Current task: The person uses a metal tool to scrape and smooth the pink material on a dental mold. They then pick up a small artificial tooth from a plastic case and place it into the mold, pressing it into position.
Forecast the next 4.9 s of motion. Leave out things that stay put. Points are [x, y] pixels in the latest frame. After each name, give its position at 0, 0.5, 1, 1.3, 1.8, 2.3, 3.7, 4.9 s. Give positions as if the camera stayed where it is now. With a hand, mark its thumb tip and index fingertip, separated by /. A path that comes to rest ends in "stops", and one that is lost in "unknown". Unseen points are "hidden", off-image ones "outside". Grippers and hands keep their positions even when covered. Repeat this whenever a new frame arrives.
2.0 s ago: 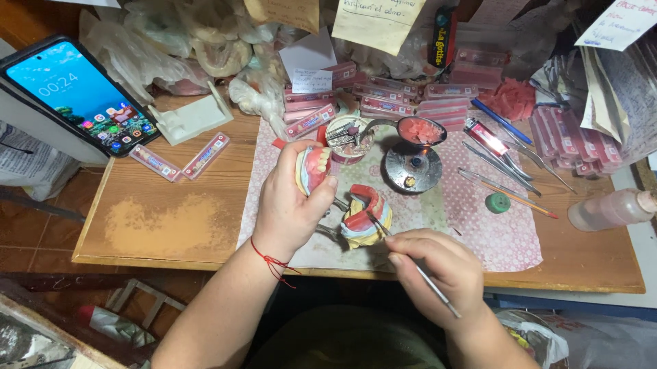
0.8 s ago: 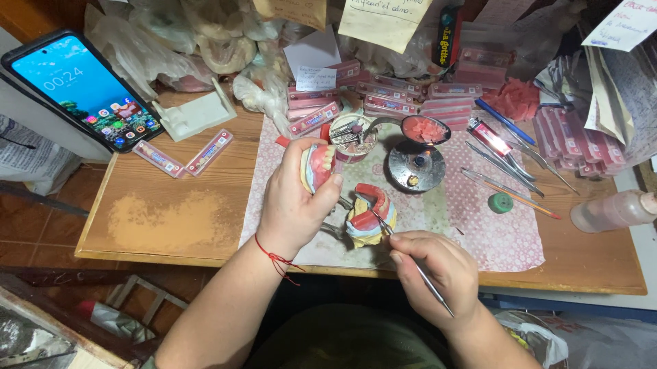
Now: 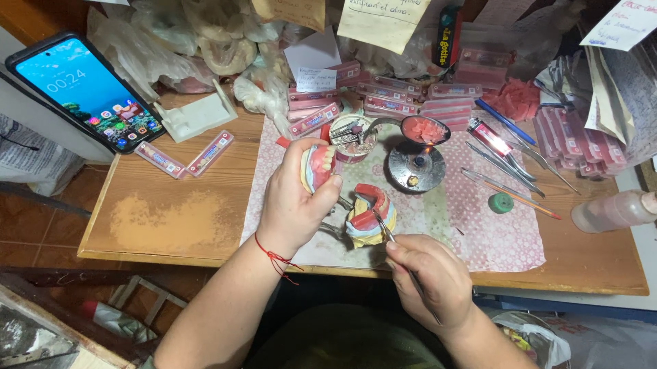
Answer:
metal wax carving tool: [409, 266] [409, 265] [417, 262] [421, 261] [419, 257] [424, 253] [494, 173] [393, 215]
hinged dental mold with pink wax and yellow base: [345, 198] [345, 199] [345, 199] [345, 200] [345, 199] [346, 201] [350, 200] [330, 202]
left hand: [336, 180]/[323, 146] [337, 182]/[324, 148] [337, 183]/[325, 148] [337, 182]/[325, 148] [337, 183]/[325, 148] [340, 185]/[326, 148] [341, 186]/[329, 144] [322, 182]/[332, 140]
right hand: [392, 262]/[390, 249] [392, 261]/[390, 250] [407, 261]/[395, 248] [409, 257]/[397, 251] [415, 251]/[403, 245] [422, 252]/[413, 242] [478, 168]/[475, 156] [349, 249]/[388, 224]

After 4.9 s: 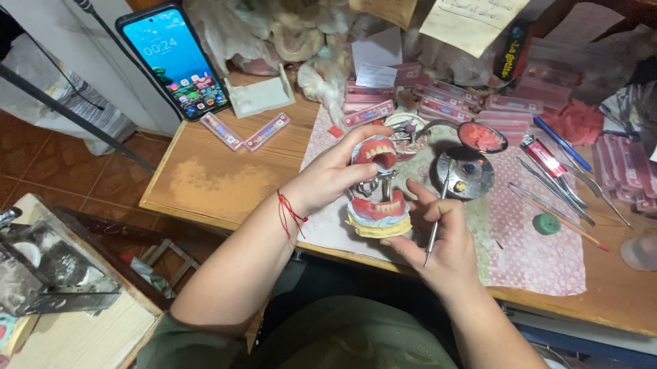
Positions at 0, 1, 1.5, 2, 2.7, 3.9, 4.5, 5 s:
metal wax carving tool: [437, 213] [440, 221] [446, 222] [442, 228] [441, 222] [431, 217] [431, 221] [434, 223]
hinged dental mold with pink wax and yellow base: [377, 191] [380, 209] [380, 213] [382, 215] [383, 212] [383, 208] [378, 208] [375, 197]
left hand: [374, 169]/[390, 131] [368, 199]/[396, 178] [374, 251]/[404, 179] [374, 250]/[405, 181] [375, 244]/[404, 176] [379, 262]/[399, 169] [367, 201]/[383, 172] [358, 168]/[376, 144]
right hand: [387, 240]/[430, 222] [382, 244]/[428, 235] [384, 247]/[432, 240] [388, 249]/[433, 246] [386, 245]/[431, 240] [390, 243]/[425, 235] [382, 243]/[416, 238] [383, 240]/[416, 237]

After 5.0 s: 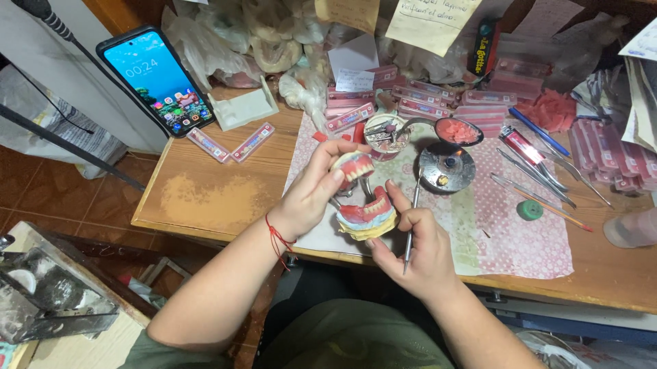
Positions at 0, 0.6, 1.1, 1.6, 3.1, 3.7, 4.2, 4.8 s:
metal wax carving tool: [413, 217] [493, 222] [497, 206] [489, 201] [501, 203] stops
small pink plastic case of teeth: [208, 145] [208, 145] [208, 145] [208, 145] [244, 213] [241, 214] [244, 210] [243, 207]
left hand: [340, 171]/[356, 147] [343, 188]/[339, 140] [371, 248]/[339, 197] [362, 239]/[355, 203] [251, 225]/[246, 200] [247, 224]/[239, 207] [247, 226]/[239, 204] [239, 223]/[232, 205]
right hand: [371, 239]/[403, 233] [463, 239]/[477, 194] [505, 212]/[508, 199] [499, 210]/[498, 193] [261, 220]/[252, 201] [256, 221]/[252, 207] [259, 202]/[264, 200] [259, 198]/[252, 195]

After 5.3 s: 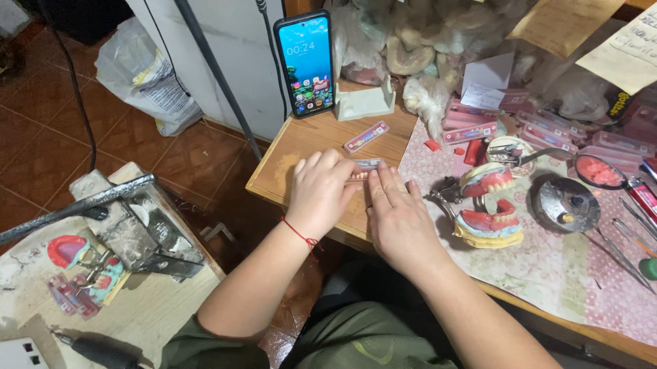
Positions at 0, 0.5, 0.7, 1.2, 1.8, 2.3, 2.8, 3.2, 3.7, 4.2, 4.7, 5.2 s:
small pink plastic case of teeth: [363, 170] [368, 168] [368, 168] [376, 163] [364, 170] stops
small artificial tooth: hidden hidden hidden [364, 169] [396, 289] [342, 358] hidden hidden hidden hidden hidden outside
black rotary handpiece with pink bur: [101, 351] [101, 351] [101, 351] [101, 351] [101, 351] [101, 351] [75, 356] outside outside [217, 359] outside outside
left hand: [357, 191]/[356, 175] [359, 183]/[354, 176] [359, 183]/[353, 175] [367, 178]/[361, 169] [405, 300]/[395, 291] outside [120, 360]/[132, 346] outside outside outside outside/[76, 363] outside
right hand: [372, 213]/[372, 173] [371, 215]/[372, 174] [371, 215]/[372, 174] [365, 212]/[380, 170] [395, 275]/[387, 275] [347, 343]/[347, 346] [287, 337]/[281, 330] outside [166, 348]/outside [200, 350]/[202, 351] [221, 368]/outside outside

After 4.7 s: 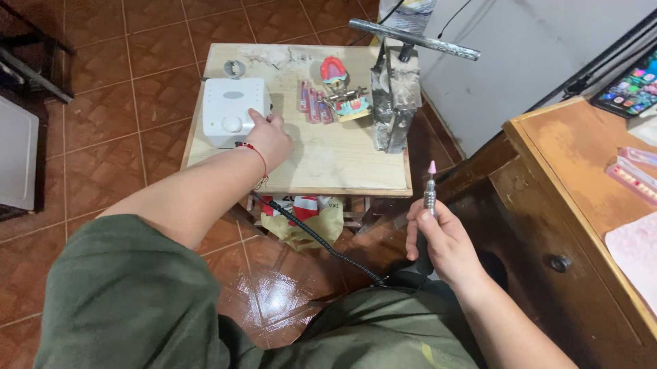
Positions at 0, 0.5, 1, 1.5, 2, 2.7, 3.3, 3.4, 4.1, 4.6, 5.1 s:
small artificial tooth: hidden [361, 188] [394, 209] [396, 214] [394, 213] [395, 214] stops
black rotary handpiece with pink bur: [427, 220] [407, 215] [410, 220] [411, 224] stops
left hand: [278, 143]/[279, 141] [360, 185]/[360, 185] [400, 211]/[399, 202] [399, 214]/[396, 209] [396, 212]/[392, 207] [395, 212]/[393, 208] [395, 215]/[394, 210] [395, 215]/[394, 210] [400, 215]/[398, 210] stops
right hand: [424, 211]/[410, 214] [394, 215]/[384, 201] [387, 219]/[401, 232] [390, 220]/[402, 238] [388, 219]/[404, 236] [391, 220]/[407, 234] [389, 221]/[406, 234] [392, 220]/[408, 234] [394, 221]/[403, 238] [398, 215]/[404, 239] [394, 221]/[408, 239]

